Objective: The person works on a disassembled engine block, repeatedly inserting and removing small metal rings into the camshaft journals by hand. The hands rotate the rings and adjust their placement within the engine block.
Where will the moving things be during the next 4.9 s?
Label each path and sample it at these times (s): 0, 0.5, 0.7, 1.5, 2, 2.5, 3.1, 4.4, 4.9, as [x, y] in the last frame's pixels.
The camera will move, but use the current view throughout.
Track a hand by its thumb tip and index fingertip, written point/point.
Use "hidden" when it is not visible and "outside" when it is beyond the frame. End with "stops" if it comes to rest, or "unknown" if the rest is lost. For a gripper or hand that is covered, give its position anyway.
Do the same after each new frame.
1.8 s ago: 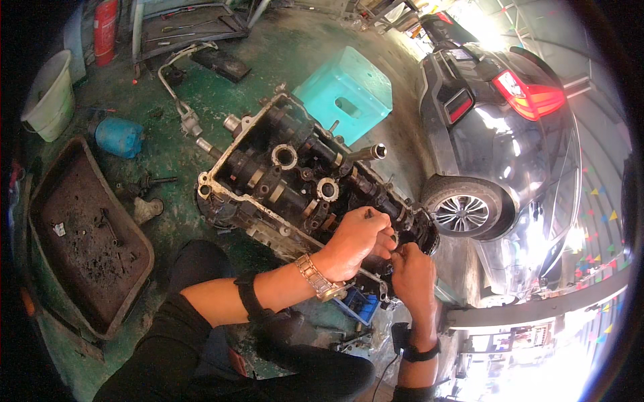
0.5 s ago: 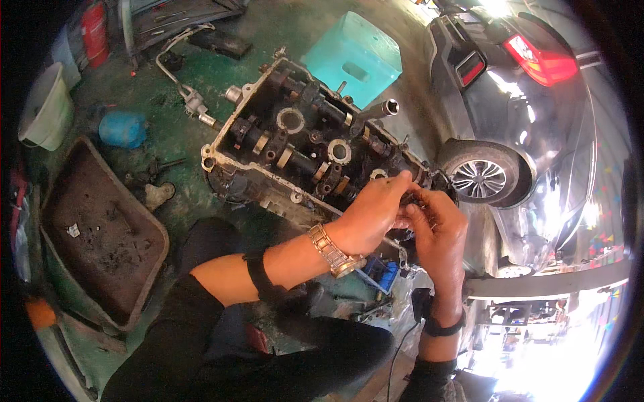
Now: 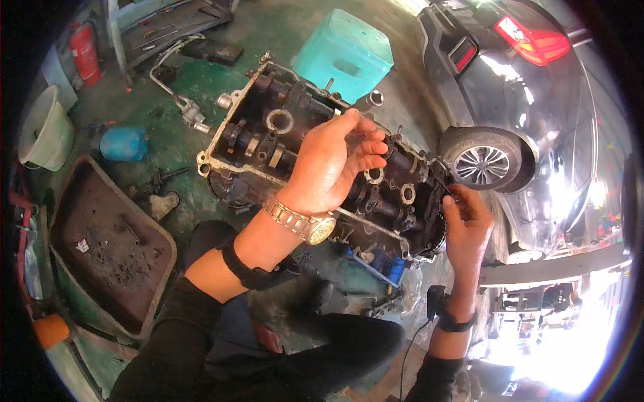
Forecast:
long dark metal bolt: [351, 144] [340, 135] [343, 138] [351, 137] [399, 182] [401, 186] [318, 108] stops
long dark metal bolt: [443, 187] [431, 190] [415, 194] [389, 189] hidden hidden hidden hidden [373, 184]
left hand: [349, 110]/[371, 127] [321, 95]/[360, 115] [332, 98]/[364, 120] [330, 98]/[378, 120] [419, 180]/[424, 187] [421, 187]/[426, 192] [310, 89]/[330, 83] [312, 93]/[329, 90] [310, 92]/[327, 89]
right hand: [446, 199]/[452, 189] [439, 201]/[443, 190] [420, 206]/[425, 194] [400, 197]/[401, 186] [394, 208]/[393, 195] [391, 202]/[393, 196] [375, 191]/[385, 190] stops

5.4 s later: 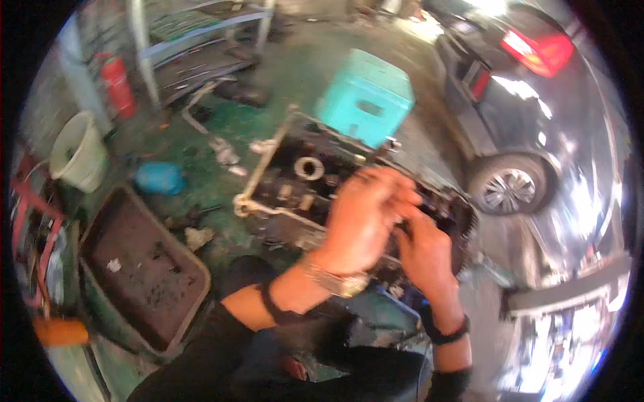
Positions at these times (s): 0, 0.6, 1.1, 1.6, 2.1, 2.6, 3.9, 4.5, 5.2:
long dark metal bolt: [366, 179] [409, 209] [406, 204] [405, 205] [406, 207] [410, 209] [410, 211] [391, 202] [381, 196]
left hand: [381, 178]/[398, 176] [428, 208]/[428, 213] [425, 200]/[427, 208] [424, 203]/[427, 209] [424, 206]/[426, 211] [428, 207]/[430, 213] [427, 211]/[428, 214] [411, 201]/[417, 203] [396, 195]/[407, 196]
right hand: [397, 231]/[404, 225] [407, 242]/[411, 225] [407, 230]/[411, 226] [409, 233]/[411, 233] [409, 233]/[411, 232] [406, 236]/[410, 229] [406, 236]/[412, 233] [406, 232]/[406, 231] [399, 232]/[398, 227]

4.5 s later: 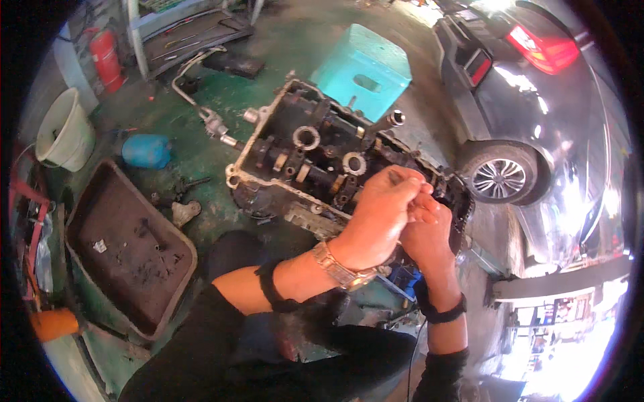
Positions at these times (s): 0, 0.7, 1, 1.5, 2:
long dark metal bolt: [394, 178] [383, 171] [382, 172] [391, 189] [388, 174]
left hand: [415, 178]/[421, 181] [400, 171]/[411, 172] [395, 172]/[408, 172] [396, 171]/[408, 172] [390, 157]/[401, 157]
right hand: [403, 210]/[404, 209] [397, 210]/[396, 205] [384, 205]/[389, 200] [386, 202]/[386, 199] [375, 200]/[381, 193]

